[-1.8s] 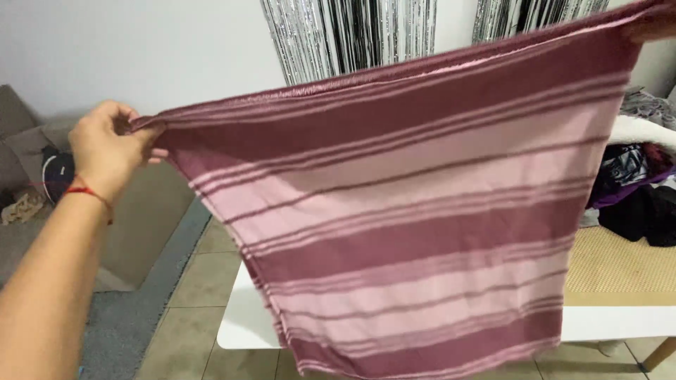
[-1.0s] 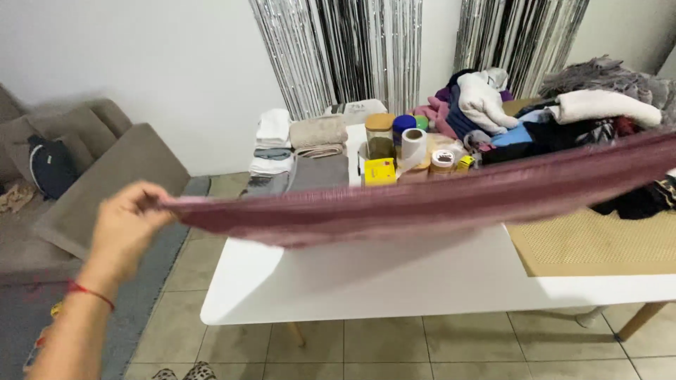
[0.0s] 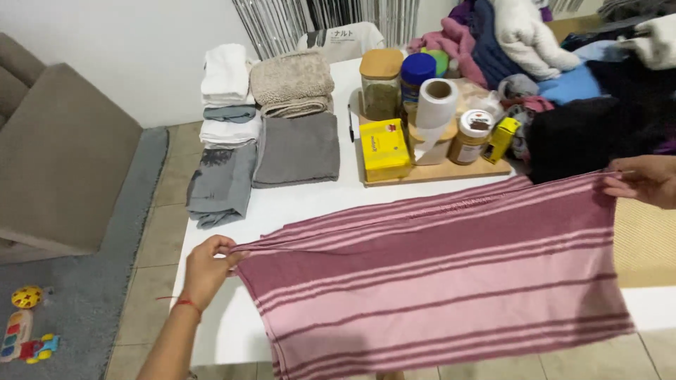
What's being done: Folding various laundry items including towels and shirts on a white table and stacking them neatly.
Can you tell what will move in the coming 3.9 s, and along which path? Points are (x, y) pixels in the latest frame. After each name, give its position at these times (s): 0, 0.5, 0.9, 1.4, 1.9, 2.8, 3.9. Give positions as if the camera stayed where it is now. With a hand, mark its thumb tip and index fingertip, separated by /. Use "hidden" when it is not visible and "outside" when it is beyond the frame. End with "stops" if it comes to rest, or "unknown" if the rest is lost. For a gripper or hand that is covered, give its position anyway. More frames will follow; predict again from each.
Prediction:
pink and maroon striped towel: (438, 277) (403, 233) (414, 241) (422, 253) (341, 261) (333, 270) (310, 257)
left hand: (247, 253)/(237, 249) (344, 240)/(337, 223) (338, 245)/(327, 224) (293, 279)/(267, 282) (302, 269)/(299, 257) (291, 264)/(288, 254) (288, 252)/(306, 250)
right hand: (607, 170)/(607, 170) (448, 224)/(444, 200) (527, 214)/(544, 197) (544, 236)/(559, 230) (371, 240)/(374, 207) (397, 236)/(408, 231) (336, 250)/(337, 228)

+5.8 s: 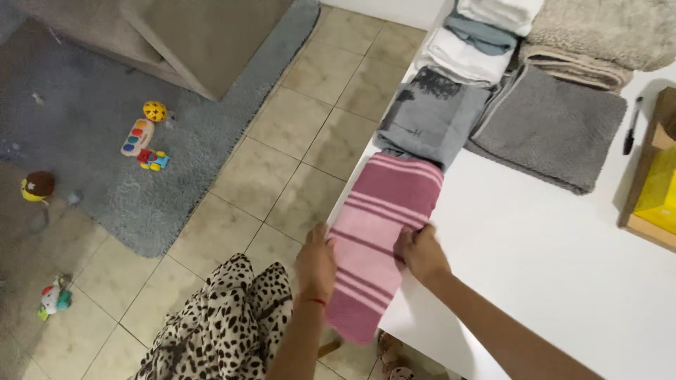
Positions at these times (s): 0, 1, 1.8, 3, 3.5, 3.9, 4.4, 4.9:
pink and maroon striped towel: (378, 243) (371, 232) (380, 193) stops
left hand: (339, 243)/(330, 235) (383, 250)/(374, 208) outside outside unknown
right hand: (404, 231)/(425, 232) (386, 194)/(400, 165) outside unknown

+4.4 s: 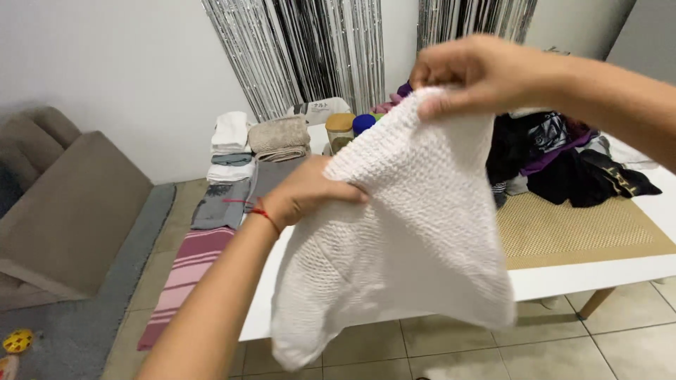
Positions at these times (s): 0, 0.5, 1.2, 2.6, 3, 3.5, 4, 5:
white textured towel: (396, 222) (357, 242) (380, 210) (381, 263) (345, 242) (341, 250) (364, 216) (390, 238)
left hand: (363, 200)/(360, 189) (293, 213)/(296, 197) (201, 205)/(205, 201) (247, 320)/(259, 302) (424, 240)/(395, 213) (391, 194)/(387, 190) (431, 195)/(432, 196) (459, 264)/(456, 263)
right hand: (422, 115)/(422, 103) (447, 201)/(446, 189) (524, 114)/(552, 104) (516, 254)/(512, 251) (427, 228)/(411, 210) (448, 227)/(436, 210) (466, 118)/(458, 114) (384, 111)/(387, 113)

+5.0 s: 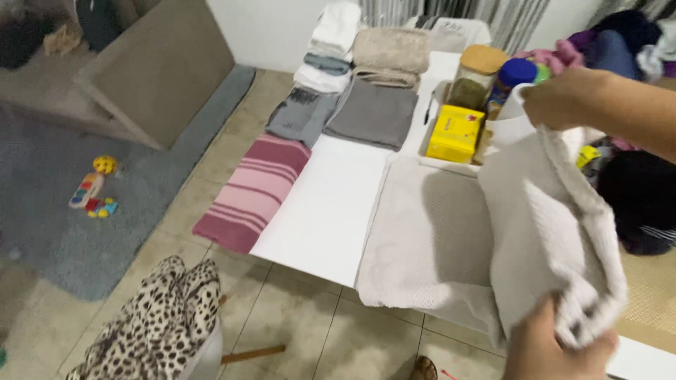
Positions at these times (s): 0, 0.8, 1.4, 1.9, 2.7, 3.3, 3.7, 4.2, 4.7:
white textured towel: (496, 232) (446, 228) (452, 240) (457, 234) (461, 247) (465, 142) (434, 233) (428, 252) (441, 242)
left hand: (606, 324)/(590, 313) (391, 233)/(363, 236) (380, 226)/(373, 231) (430, 219)/(430, 198) (413, 188)/(400, 203) (383, 148)/(377, 149) (374, 228)/(343, 231) (365, 234)/(351, 228) (411, 229)/(405, 210)
right hand: (563, 56)/(564, 61) (501, 183)/(492, 167) (546, 189)/(546, 180) (484, 196)/(494, 180) (527, 219)/(522, 227) (561, 176)/(561, 177) (507, 247)/(514, 261) (512, 263)/(527, 281) (436, 233)/(437, 212)

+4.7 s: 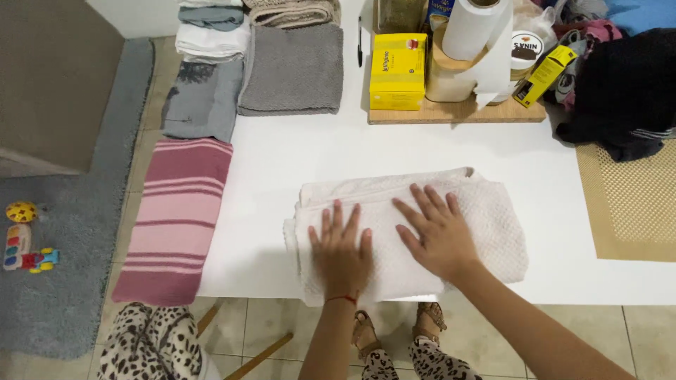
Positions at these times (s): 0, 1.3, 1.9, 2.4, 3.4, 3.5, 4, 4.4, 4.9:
white textured towel: (407, 234) (350, 201) (365, 221) (364, 220) (213, 199) (217, 202) (219, 213) (176, 176) (176, 176)
left hand: (369, 228)/(357, 205) (246, 219)/(231, 219) (282, 223)/(273, 202) (271, 195)/(256, 196) (43, 238)/(99, 265) (61, 238)/(106, 264) (100, 247)/(98, 289) (144, 107)/(120, 88) (297, 6)/outside
right hand: (398, 226)/(394, 199) (381, 161)/(396, 141) (383, 184)/(381, 164) (354, 154)/(372, 139) (159, 111)/(176, 105) (172, 115)/(186, 109) (166, 115)/(167, 95) (336, 53)/(326, 40) outside

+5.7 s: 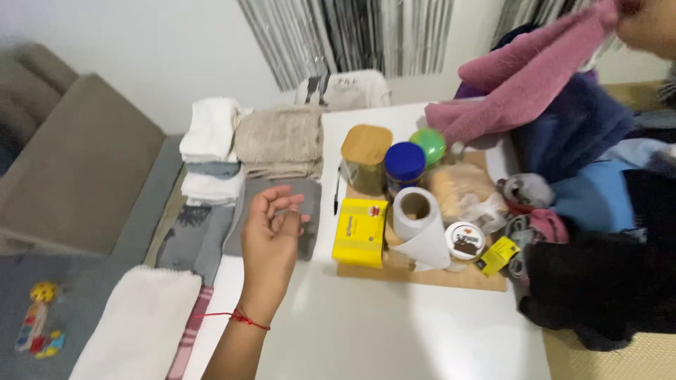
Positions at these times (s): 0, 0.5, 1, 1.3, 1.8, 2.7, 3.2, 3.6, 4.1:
solid pink towel: hidden hidden (637, 296) outside outside outside outside outside outside
left hand: (292, 212)/(288, 193) (343, 238)/(345, 209) outside outside outside outside outside (146, 376)/outside outside

